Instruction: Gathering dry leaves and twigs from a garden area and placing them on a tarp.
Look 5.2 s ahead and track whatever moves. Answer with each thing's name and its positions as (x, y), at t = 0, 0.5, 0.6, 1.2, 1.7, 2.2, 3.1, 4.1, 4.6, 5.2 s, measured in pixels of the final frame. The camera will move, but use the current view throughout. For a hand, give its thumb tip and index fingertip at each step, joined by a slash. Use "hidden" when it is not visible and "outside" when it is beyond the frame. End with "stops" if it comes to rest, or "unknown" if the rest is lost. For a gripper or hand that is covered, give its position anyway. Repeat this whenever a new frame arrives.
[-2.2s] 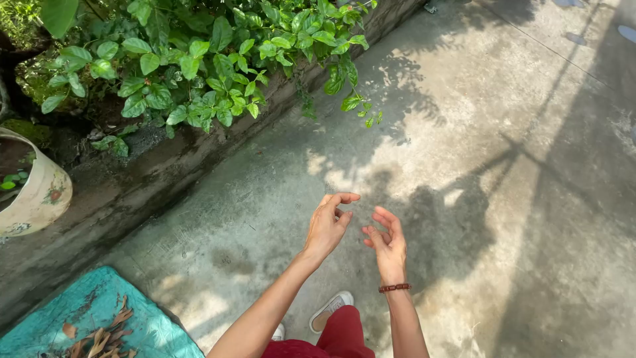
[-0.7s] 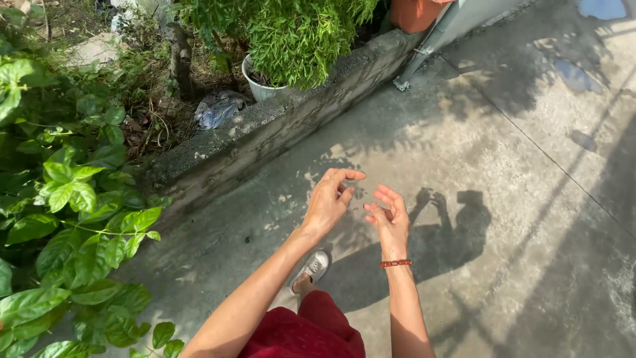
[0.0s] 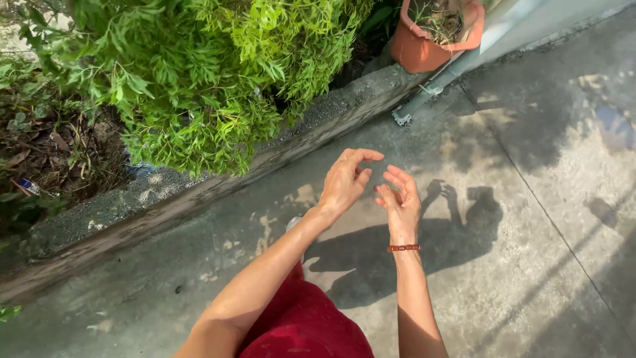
left hand: (368, 172)/(378, 157) (398, 87)/(403, 69) (395, 74)/(399, 57) (383, 64)/(383, 50) (334, 67)/(330, 55) (322, 57)/(320, 46) (320, 88)/(322, 84) (317, 83)/(317, 81) (324, 78)/(322, 77) (346, 71)/(341, 59)
right hand: (382, 187)/(391, 169) (410, 95)/(413, 82) (408, 81)/(408, 68) (401, 80)/(397, 72) (356, 70)/(355, 60) (319, 66)/(321, 57) (338, 79)/(331, 79) (325, 81)/(322, 81) (342, 82)/(340, 77) (348, 88)/(346, 69)

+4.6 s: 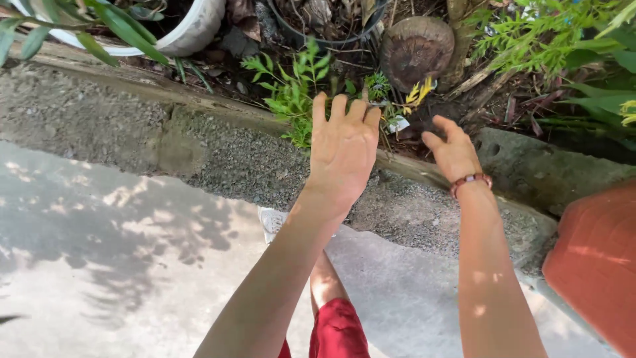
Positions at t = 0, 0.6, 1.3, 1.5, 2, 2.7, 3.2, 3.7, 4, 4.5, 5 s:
pale weathered wood stick: (475, 80) (475, 80) (475, 80) (475, 80) (479, 84) (497, 169) (469, 153) (441, 137) (438, 156) (493, 144) (416, 119)
left hand: (370, 124)/(372, 115) (435, 158)/(460, 124) (451, 192)/(474, 145) (448, 189)/(472, 141) (450, 188)/(468, 142) (431, 178)/(441, 137) (461, 172)/(441, 142) (445, 164)/(437, 139) (451, 176)/(460, 137) (438, 169)/(434, 129) (420, 151)/(411, 137)
right hand: (425, 137)/(437, 119) (435, 137)/(472, 101) (436, 113)/(456, 86) (439, 107)/(455, 87) (458, 99)/(465, 87) (487, 212)/(489, 185) (410, 216)/(434, 174) (429, 224)/(441, 190) (465, 153)/(446, 163) (480, 164)/(481, 165) (446, 158)/(442, 147)

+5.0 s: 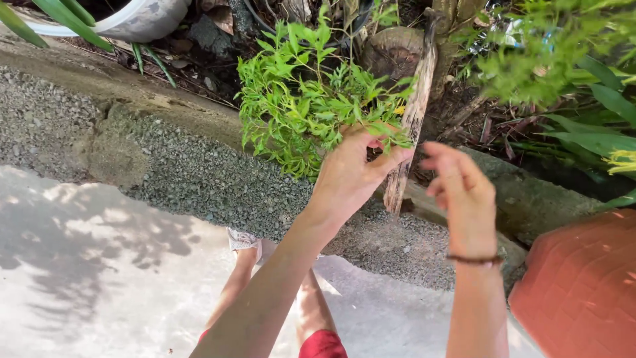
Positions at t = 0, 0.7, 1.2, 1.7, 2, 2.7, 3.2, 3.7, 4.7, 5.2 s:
pale weathered wood stick: (413, 114) (453, 116) (448, 120) (416, 110) (407, 119) (381, 173) (346, 158) (215, 71) hidden hidden
dark wood stick: (462, 114) hidden hidden (474, 108) (479, 177) outside hidden (194, 150) hidden hidden
left hand: (407, 153)/(398, 138) (418, 156)/(399, 150) (416, 161)/(400, 149) (409, 146)/(394, 135) (406, 149)/(388, 140) (394, 200)/(372, 186) (341, 175)/(349, 173) (261, 153)/(230, 137) unknown
right hand: (432, 163)/(428, 151) (446, 128)/(445, 124) (449, 124)/(445, 125) (470, 120)/(465, 121) (489, 207)/(473, 194) outside/(496, 349) outside outside/(392, 335) unknown

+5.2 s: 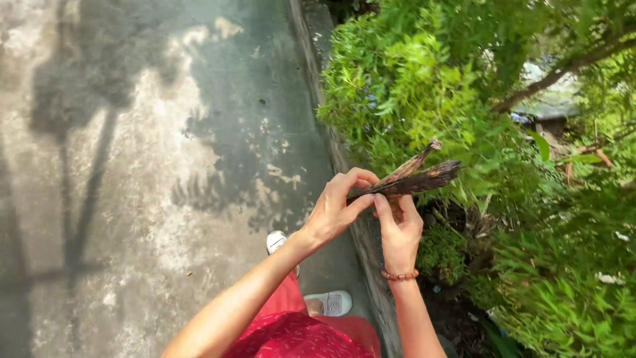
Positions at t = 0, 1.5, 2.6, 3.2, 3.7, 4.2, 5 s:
pale weathered wood stick: (405, 169) outside outside outside outside outside outside
dark wood stick: (412, 183) outside outside outside outside outside outside
left hand: (372, 199)/(371, 182) outside outside outside outside outside outside
right hand: (381, 197)/(382, 191) outside outside outside outside outside outside

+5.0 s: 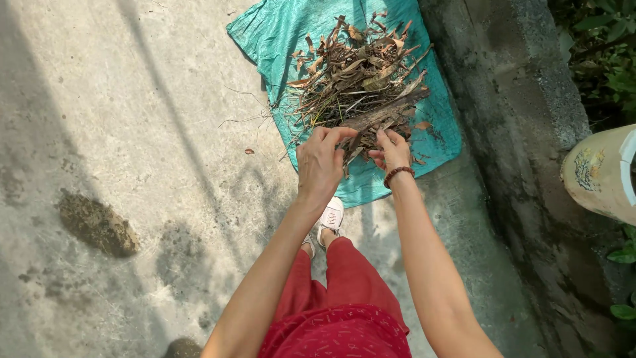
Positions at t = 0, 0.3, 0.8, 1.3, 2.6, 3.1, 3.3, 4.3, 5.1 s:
left hand: (340, 155)/(353, 136) (342, 133)/(351, 116) (321, 146)/(319, 96) (111, 131)/(88, 91) outside outside outside outside outside
right hand: (385, 130)/(387, 130) (378, 136)/(376, 137) (364, 139)/(396, 113) (224, 104)/(243, 78) outside outside outside outside outside

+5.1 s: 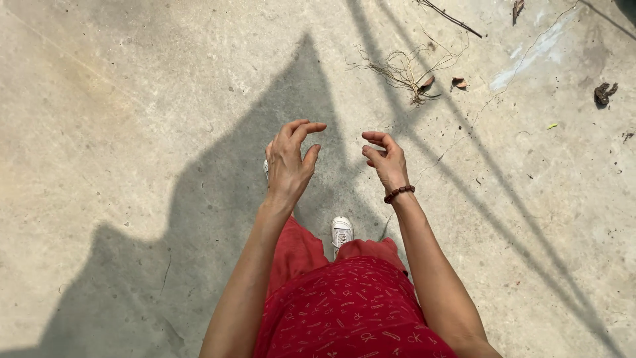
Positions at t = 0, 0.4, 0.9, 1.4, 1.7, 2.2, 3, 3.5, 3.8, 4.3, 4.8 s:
dry grass clump with roots and a brown leaf: (407, 78) (407, 78) (407, 78) (407, 78) (407, 78) (406, 79) (381, 63) outside outside outside outside
left hand: (318, 148)/(322, 127) (291, 49)/(299, 30) (372, 46)/(382, 37) (363, 82)/(366, 75) (366, 75)/(370, 67) (358, 65)/(362, 60) (356, 60)/(357, 52) (343, 14)/(333, 15) outside outside outside
right hand: (365, 148)/(365, 136) (358, 82)/(362, 79) (413, 87)/(423, 90) (420, 103)/(437, 99) (417, 98)/(439, 87) (421, 96)/(432, 90) (388, 77)/(391, 79) (336, 28)/(342, 25) outside outside outside

